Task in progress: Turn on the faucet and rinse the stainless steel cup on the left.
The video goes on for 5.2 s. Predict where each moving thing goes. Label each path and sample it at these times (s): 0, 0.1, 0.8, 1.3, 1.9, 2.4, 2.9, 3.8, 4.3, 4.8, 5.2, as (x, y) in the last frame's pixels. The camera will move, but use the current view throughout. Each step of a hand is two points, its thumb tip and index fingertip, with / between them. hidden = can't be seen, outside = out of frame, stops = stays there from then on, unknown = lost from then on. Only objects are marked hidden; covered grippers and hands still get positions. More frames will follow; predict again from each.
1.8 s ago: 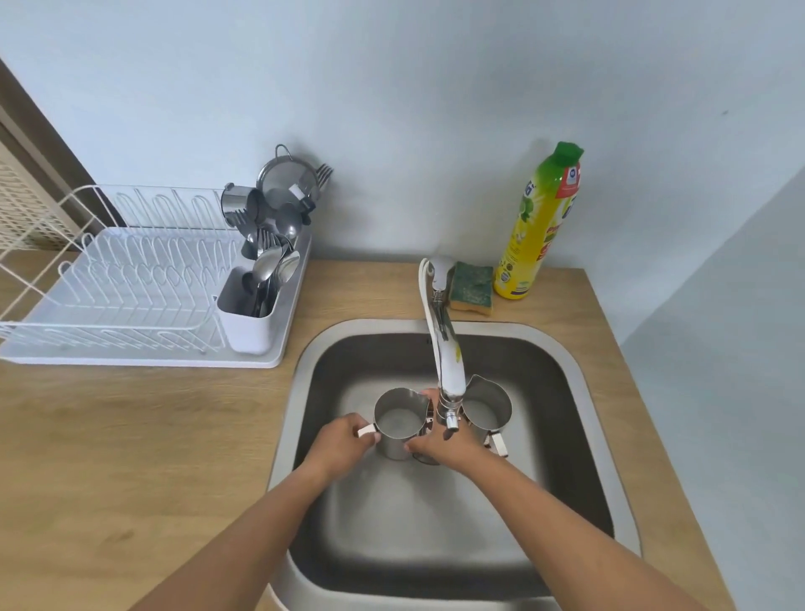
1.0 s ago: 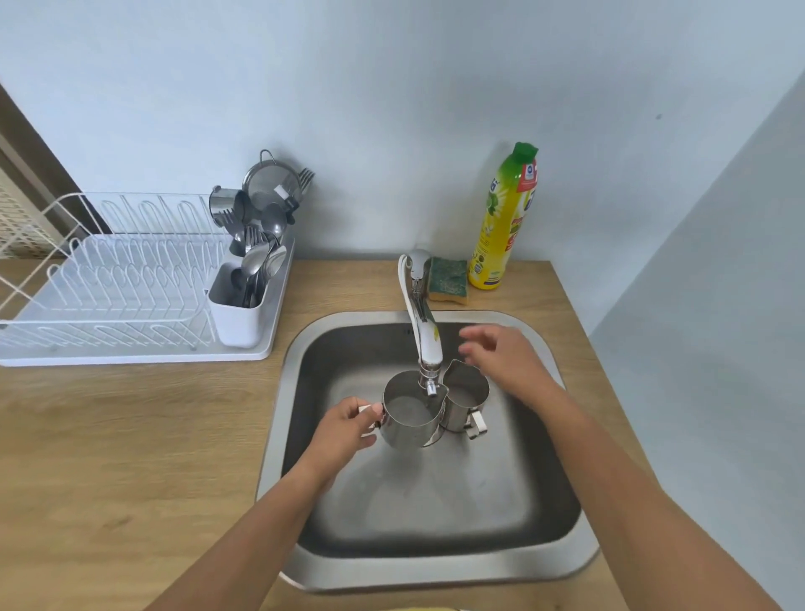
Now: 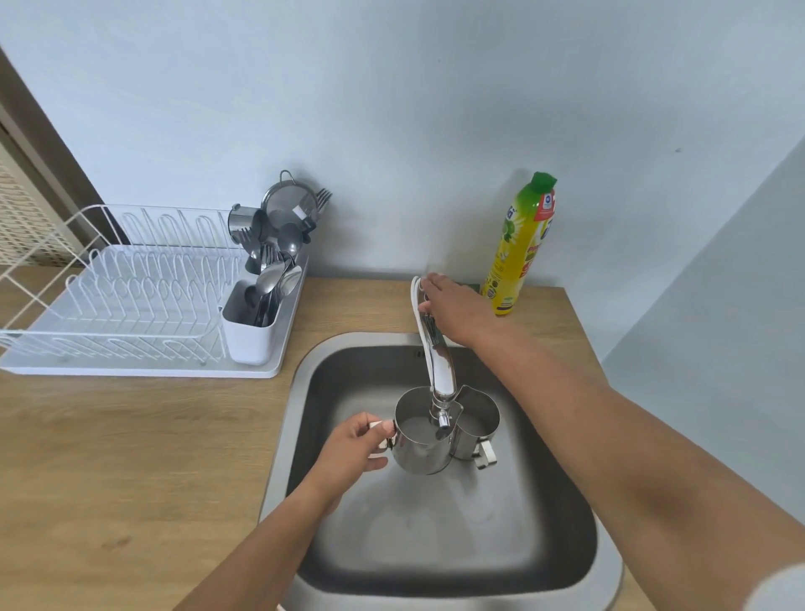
stainless steel cup with handle: (423, 430) (423, 431) (422, 435) (425, 437) (423, 439) (433, 450) (428, 457) (428, 468) (445, 460) (417, 470) (425, 463)
left hand: (389, 422)/(388, 435) (390, 423)/(388, 436) (389, 426)/(387, 439) (390, 427)/(388, 442) (390, 430)/(387, 441) (398, 446)/(397, 456) (395, 452)/(389, 464) (393, 456)/(391, 465) (408, 469)/(410, 476) (387, 453)/(386, 462) (391, 455)/(391, 464)
right hand: (425, 301)/(424, 275) (426, 299)/(424, 276) (437, 294)/(425, 280) (438, 291)/(425, 277) (489, 390)/(478, 363) (427, 492)/(445, 425) (431, 494)/(443, 433) (435, 494)/(446, 440) (446, 487)/(462, 423) (432, 494)/(440, 440) (441, 485)/(448, 432)

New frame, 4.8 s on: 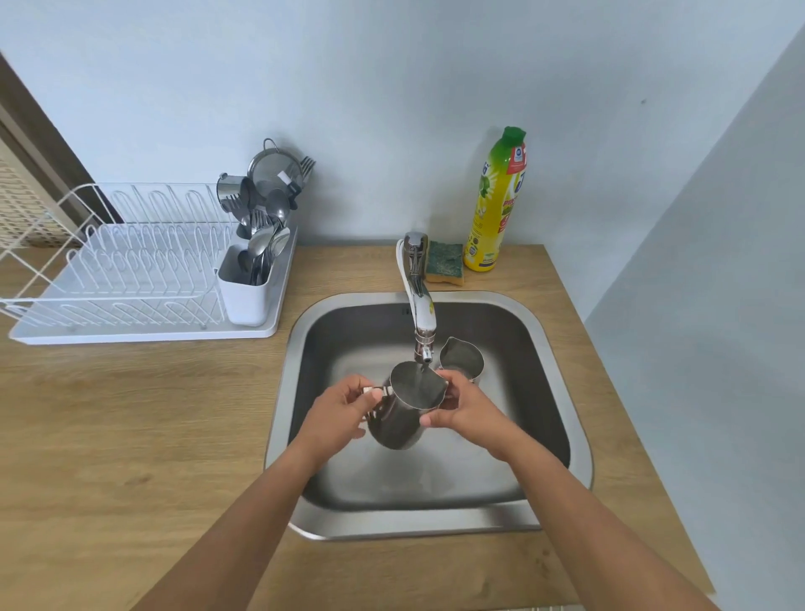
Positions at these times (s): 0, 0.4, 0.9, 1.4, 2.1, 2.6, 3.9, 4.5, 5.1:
stainless steel cup with handle: (406, 404) (414, 399) (414, 413) (409, 427) (407, 429) (422, 419) (392, 378) (413, 414) (415, 384)
left hand: (378, 390)/(377, 398) (382, 394)/(382, 401) (378, 394)/(382, 403) (370, 391)/(376, 402) (372, 390)/(372, 403) (379, 398)/(386, 407) (382, 402)/(373, 399) (373, 407)/(374, 412) (373, 403)/(373, 403)
right hand: (421, 424)/(427, 380) (429, 417)/(433, 372) (427, 413)/(436, 380) (417, 398)/(423, 411) (422, 385)/(429, 420) (406, 414)/(437, 384) (407, 416)/(415, 365) (415, 432)/(433, 386) (418, 418)/(427, 362)

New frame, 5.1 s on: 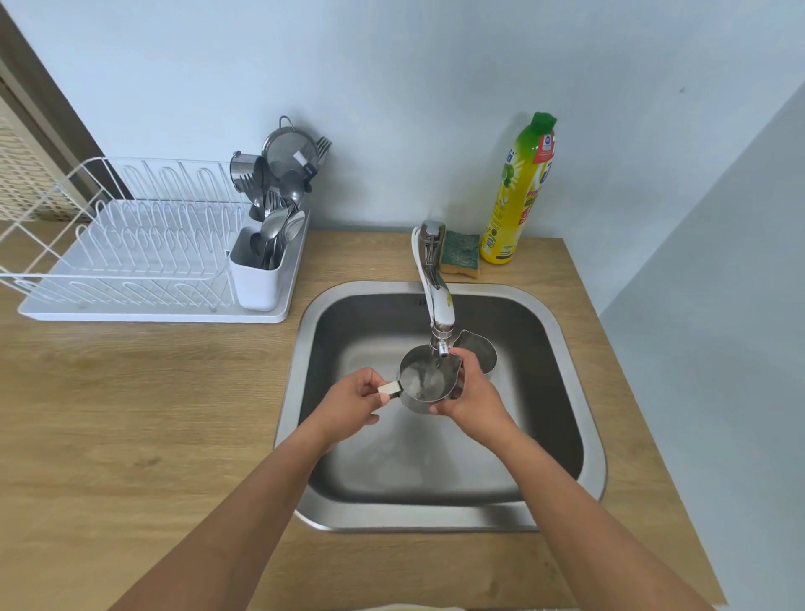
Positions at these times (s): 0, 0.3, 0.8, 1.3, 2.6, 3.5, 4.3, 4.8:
stainless steel cup with handle: (428, 378) (428, 384) (423, 389) (419, 412) (429, 406) (412, 399) (425, 380) (424, 375)
left hand: (384, 395)/(384, 395) (384, 398)/(384, 397) (376, 379)/(380, 380) (371, 381)/(381, 390) (390, 392)/(392, 388) (377, 383)/(377, 378) (384, 385)/(382, 378) (384, 378)/(381, 373)
right hand: (429, 413)/(441, 356) (432, 415)/(441, 359) (424, 405)/(443, 364) (430, 389)/(435, 395) (420, 416)/(447, 377) (420, 410)/(436, 369) (431, 399)/(443, 352) (427, 403)/(443, 353)

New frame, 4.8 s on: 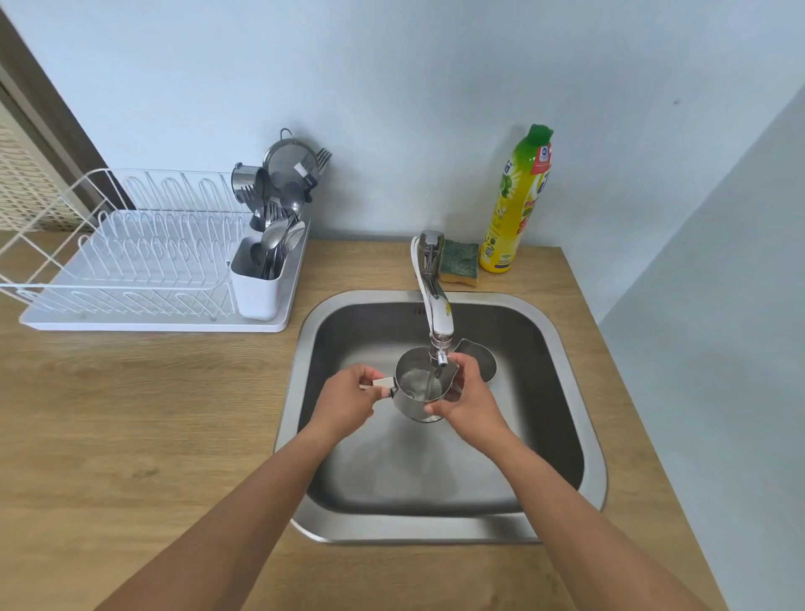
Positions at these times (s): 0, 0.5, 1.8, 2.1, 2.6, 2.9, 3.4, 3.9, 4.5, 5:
stainless steel cup with handle: (424, 384) (421, 397) (426, 405) (421, 404) (422, 405) (428, 414) (420, 414) (421, 425) (416, 431) (407, 431)
left hand: (383, 388)/(381, 382) (379, 393)/(380, 389) (385, 380)/(383, 390) (381, 375)/(379, 389) (383, 383)/(384, 388) (390, 397)/(392, 396) (386, 390)/(387, 388) (382, 391)/(382, 397) (381, 393)/(378, 402) (375, 393)/(376, 404)
right hand: (427, 412)/(442, 362) (425, 414)/(441, 367) (433, 372)/(437, 392) (430, 370)/(437, 396) (418, 378)/(436, 376) (424, 417)/(447, 376) (429, 426)/(443, 383) (427, 405)/(445, 389) (426, 390)/(428, 418) (419, 392)/(415, 420)

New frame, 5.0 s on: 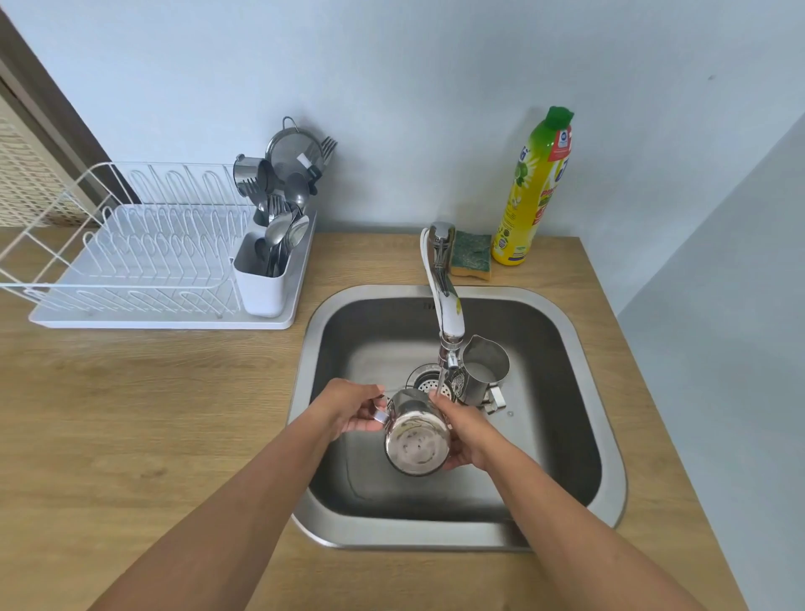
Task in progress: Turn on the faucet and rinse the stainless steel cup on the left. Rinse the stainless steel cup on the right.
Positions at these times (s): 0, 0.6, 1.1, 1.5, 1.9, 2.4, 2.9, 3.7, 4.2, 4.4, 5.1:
stainless steel cup with handle: (416, 432) (382, 397) (379, 356) stops
stainless steel cup with handle: (482, 372) (482, 372) (482, 372) (482, 368) (479, 373) (443, 408) (441, 398) (418, 447) (462, 435) (461, 411) (426, 418)
left hand: (384, 392)/(384, 404) (361, 390)/(364, 392) (377, 379)/(373, 379) (375, 400)/(373, 398) (372, 386)/(365, 366) (421, 417)/(412, 374) (427, 414)/(431, 362) (419, 427)/(408, 410) (440, 453)/(429, 417) (444, 434)/(436, 391) (428, 423)/(404, 385)
right hand: (429, 391)/(425, 419) (412, 388)/(408, 393) (484, 399)/(481, 400) (492, 390)/(494, 400) (492, 394)/(485, 403) (477, 407)/(468, 399) (473, 404)/(468, 409) (457, 415)/(450, 423) (489, 409)/(489, 416) (493, 408)/(497, 415) (452, 403)/(450, 406)

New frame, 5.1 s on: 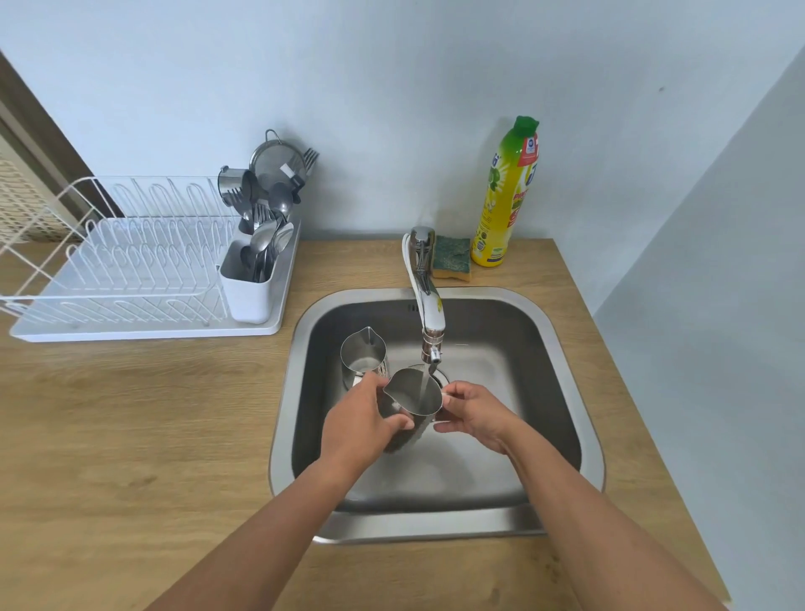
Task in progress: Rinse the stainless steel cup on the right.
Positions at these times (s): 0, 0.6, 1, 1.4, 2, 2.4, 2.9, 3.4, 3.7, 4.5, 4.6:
stainless steel cup with handle: (410, 406) (421, 400) (428, 417) (430, 427) (426, 430) (444, 416) (438, 375) (417, 392) (409, 428) (429, 384) (425, 385)
left hand: (414, 417)/(390, 382) (418, 430)/(400, 392) (419, 423)/(401, 393) (413, 391)/(411, 403) (411, 397)/(411, 409) (424, 426)/(417, 396) (419, 404)/(418, 360) (411, 398)/(402, 355) (413, 408)/(389, 382) (420, 414)/(407, 375) (418, 408)/(401, 372)
right hand: (438, 399)/(436, 401) (457, 404)/(454, 404) (461, 394)/(458, 399) (457, 393)/(464, 406) (453, 395)/(460, 415) (468, 393)/(472, 404) (475, 383)/(468, 385) (448, 398)/(441, 399) (449, 402)/(442, 407) (467, 384)/(470, 386) (461, 386)/(461, 385)

